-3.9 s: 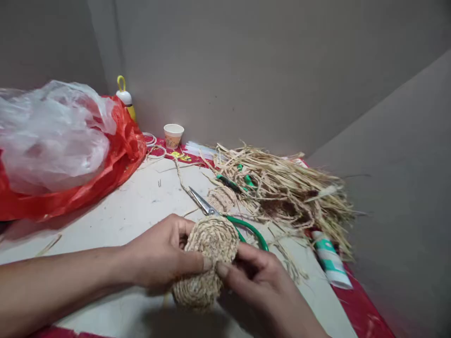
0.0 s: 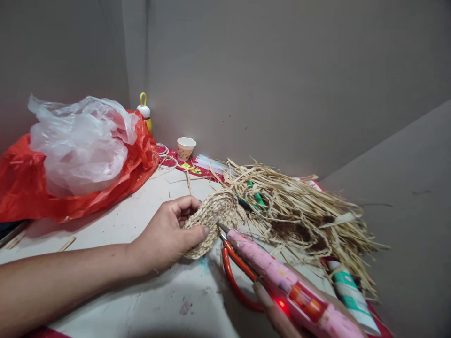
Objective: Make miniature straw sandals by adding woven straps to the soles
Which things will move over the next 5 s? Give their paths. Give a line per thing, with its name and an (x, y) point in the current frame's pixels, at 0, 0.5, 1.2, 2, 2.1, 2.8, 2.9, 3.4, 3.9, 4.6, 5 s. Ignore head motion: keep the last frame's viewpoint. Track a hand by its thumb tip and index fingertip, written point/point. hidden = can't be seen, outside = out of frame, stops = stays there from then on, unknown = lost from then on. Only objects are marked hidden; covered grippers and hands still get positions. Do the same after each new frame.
oval woven straw sole: (210, 223) (203, 207) (231, 271) (226, 290) (226, 291) (229, 282) (227, 282) (229, 286) (233, 285) (232, 293) (231, 294)
pink hot glue gun: hidden (237, 292) outside outside outside outside outside hidden hidden hidden hidden
left hand: (205, 233)/(204, 224) (210, 214)/(203, 197) (240, 286)/(239, 255) (241, 304)/(250, 273) (239, 305)/(251, 277) (237, 284)/(243, 270) (238, 288)/(243, 283) (249, 297)/(259, 290) (245, 293)/(251, 282) (243, 297)/(255, 289) (244, 296)/(257, 290)

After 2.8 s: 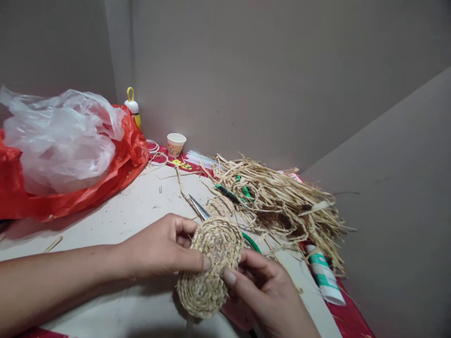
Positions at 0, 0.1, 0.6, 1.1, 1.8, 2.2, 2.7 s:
oval woven straw sole: (211, 267) (209, 267) (211, 270) (215, 269) (214, 276) stops
left hand: (217, 267)/(224, 255) (218, 271)/(224, 267) (227, 277)/(236, 271) (223, 274)/(230, 265) (222, 278)/(234, 271) (223, 277)/(235, 272) (226, 286)/(236, 278)
right hand: (217, 272)/(218, 267) (217, 274)/(218, 266) (216, 279)/(218, 268) (214, 283)/(213, 262) (216, 288)/(211, 270) (212, 284)/(213, 275) (209, 283)/(211, 274)

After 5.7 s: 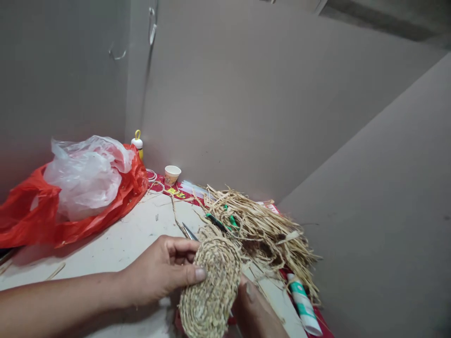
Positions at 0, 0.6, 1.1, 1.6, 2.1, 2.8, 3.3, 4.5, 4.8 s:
oval woven straw sole: (210, 285) (215, 271) (219, 292) (196, 236) (157, 189) (186, 228) (210, 275) (212, 301) (217, 290)
left hand: (209, 276)/(216, 257) (189, 255)/(172, 237) (184, 276)/(158, 255) (149, 226)/(144, 204) (112, 181)/(126, 206) (153, 217)/(157, 228) (162, 270)/(165, 272) (162, 284)/(163, 285) (170, 281)/(171, 284)

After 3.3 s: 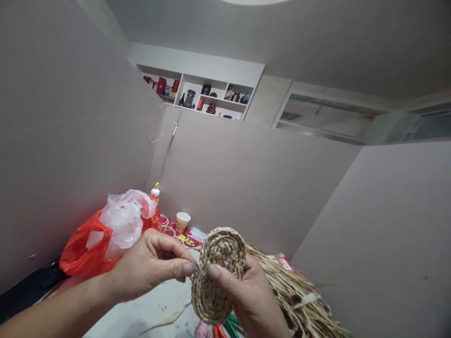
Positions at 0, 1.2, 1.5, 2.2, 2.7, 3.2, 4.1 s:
oval woven straw sole: (218, 275) (219, 285) (222, 284) (224, 298) (227, 291) (207, 277) (194, 274)
left hand: (197, 271)/(197, 275) (198, 275)/(197, 280) (201, 274)/(201, 279) (204, 298)/(200, 307) (204, 291)/(207, 294) (202, 267)/(198, 262) (205, 270)/(207, 272)
right hand: (206, 271)/(205, 265) (220, 288)/(209, 264) (213, 289)/(207, 275) (215, 305)/(207, 312) (219, 296)/(212, 292) (208, 287)/(199, 277) (208, 273)/(224, 302)

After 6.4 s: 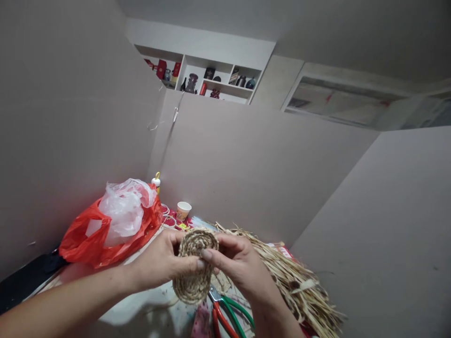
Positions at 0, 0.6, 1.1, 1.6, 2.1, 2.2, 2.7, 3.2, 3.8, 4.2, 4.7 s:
oval woven straw sole: (195, 266) (208, 238) (192, 241) (200, 277) (202, 283) (200, 277) (203, 282) (186, 244) (196, 250) (194, 254) (197, 274)
left hand: (207, 264)/(210, 259) (181, 244)/(188, 235) (201, 248)/(208, 236) (210, 268)/(217, 284) (212, 276)/(219, 288) (210, 272)/(217, 282) (204, 255)/(219, 289) (196, 241)/(196, 248) (192, 230)/(192, 241) (195, 236)/(193, 244) (203, 250)/(199, 260)
right hand: (205, 256)/(203, 256) (215, 230)/(219, 243) (228, 214)/(219, 217) (226, 240)/(201, 234) (229, 244)/(206, 240) (231, 241)/(208, 233) (225, 243)/(205, 244) (183, 278)/(187, 251) (199, 265)/(190, 248) (199, 260)/(191, 249) (196, 263)/(199, 276)

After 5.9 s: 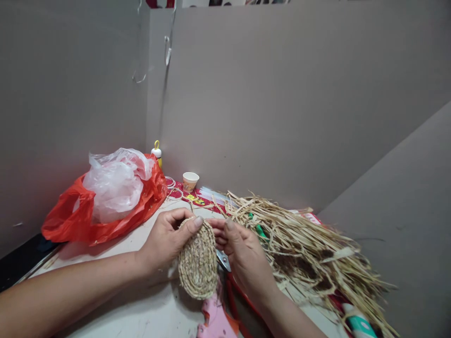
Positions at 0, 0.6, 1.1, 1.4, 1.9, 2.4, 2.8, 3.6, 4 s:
oval woven straw sole: (197, 259) (192, 257) (194, 263) (191, 238) (206, 218) (177, 223) (174, 226) (169, 224) (169, 224)
oval woven straw sole: hidden hidden hidden hidden hidden (231, 248) (230, 247) (219, 226) (216, 221)
left hand: (203, 221)/(197, 234) (206, 226)/(199, 237) (207, 223)/(200, 228) (194, 204)/(189, 213) (200, 211)/(202, 206) (181, 216)/(181, 216) (177, 216)/(175, 206) (172, 202)/(174, 194) unknown
right hand: (218, 225)/(206, 234) (196, 246)/(214, 265) (191, 258)/(199, 265) (189, 254)/(193, 268) (204, 232)/(200, 238) (236, 231)/(244, 236) (235, 247)/(235, 238) (230, 222)/(233, 222) (221, 213)/(223, 206)

